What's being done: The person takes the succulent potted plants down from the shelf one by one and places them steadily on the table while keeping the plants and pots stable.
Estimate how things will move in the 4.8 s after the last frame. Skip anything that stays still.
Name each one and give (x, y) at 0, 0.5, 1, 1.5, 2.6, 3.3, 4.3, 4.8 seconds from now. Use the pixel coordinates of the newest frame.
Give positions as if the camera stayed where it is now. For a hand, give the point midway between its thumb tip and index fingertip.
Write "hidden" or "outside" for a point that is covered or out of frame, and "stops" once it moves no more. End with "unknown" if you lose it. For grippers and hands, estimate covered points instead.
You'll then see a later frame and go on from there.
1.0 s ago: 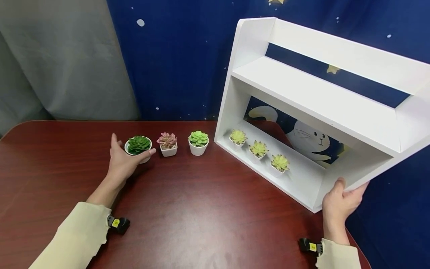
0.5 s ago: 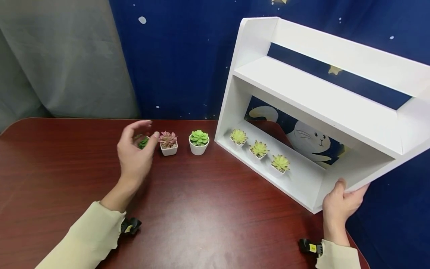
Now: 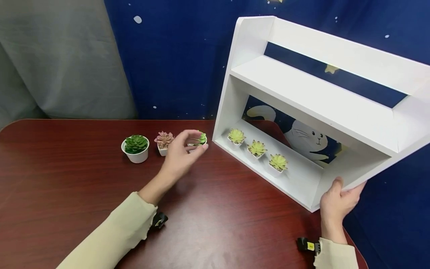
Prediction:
yellow-green succulent in white square pot: (236, 137) (236, 137) (236, 137) (236, 137) (236, 138) (234, 140) (223, 150) (208, 149)
left hand: (200, 140) (222, 141) (226, 141) (227, 142) (230, 139) (229, 142) (219, 152) (203, 151)

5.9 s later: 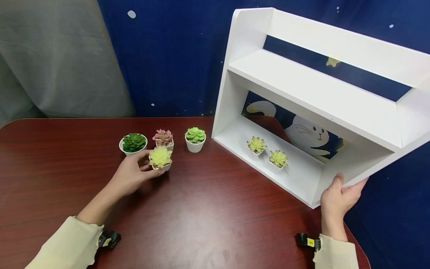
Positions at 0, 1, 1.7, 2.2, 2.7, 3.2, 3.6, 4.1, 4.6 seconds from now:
yellow-green succulent in white square pot: (160, 158) (134, 166) (126, 168) stops
left hand: (156, 161) (128, 168) (121, 169) (122, 168) (113, 154) (134, 147) (165, 151) (200, 149) (223, 148)

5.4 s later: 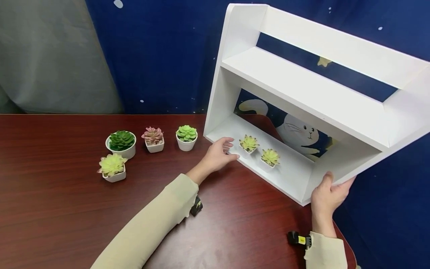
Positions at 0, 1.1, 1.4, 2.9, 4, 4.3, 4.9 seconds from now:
yellow-green succulent in white square pot: (249, 144) (249, 145) (248, 145) (208, 154) (168, 160) (165, 161) (158, 161)
left hand: (232, 147) (244, 147) (242, 147) (203, 157) (162, 161) (159, 163) (152, 163)

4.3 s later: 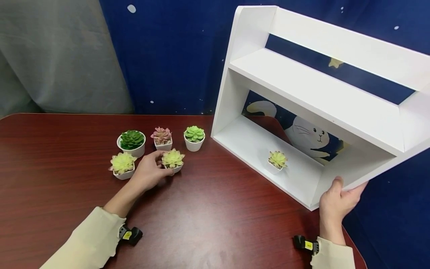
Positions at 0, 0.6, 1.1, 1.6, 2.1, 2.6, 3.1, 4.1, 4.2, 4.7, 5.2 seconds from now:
left hand: (167, 162) (161, 162) (159, 159) (160, 152) (177, 146) (208, 157) (243, 159) (264, 162) (265, 162) (269, 160) (275, 160)

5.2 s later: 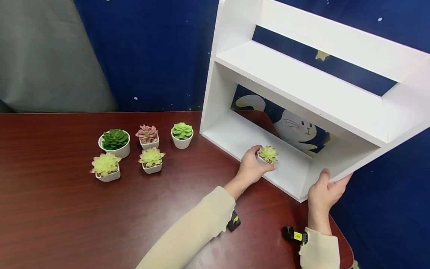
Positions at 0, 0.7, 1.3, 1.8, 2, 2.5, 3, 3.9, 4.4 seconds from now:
yellow-green succulent in white square pot: (267, 155) (267, 155) (260, 150) (243, 149) (237, 148) (223, 152) (204, 153) (190, 154) (190, 154)
left hand: (265, 155) (265, 156) (258, 151) (242, 149) (237, 149) (224, 154) (203, 153) (189, 154) (191, 153)

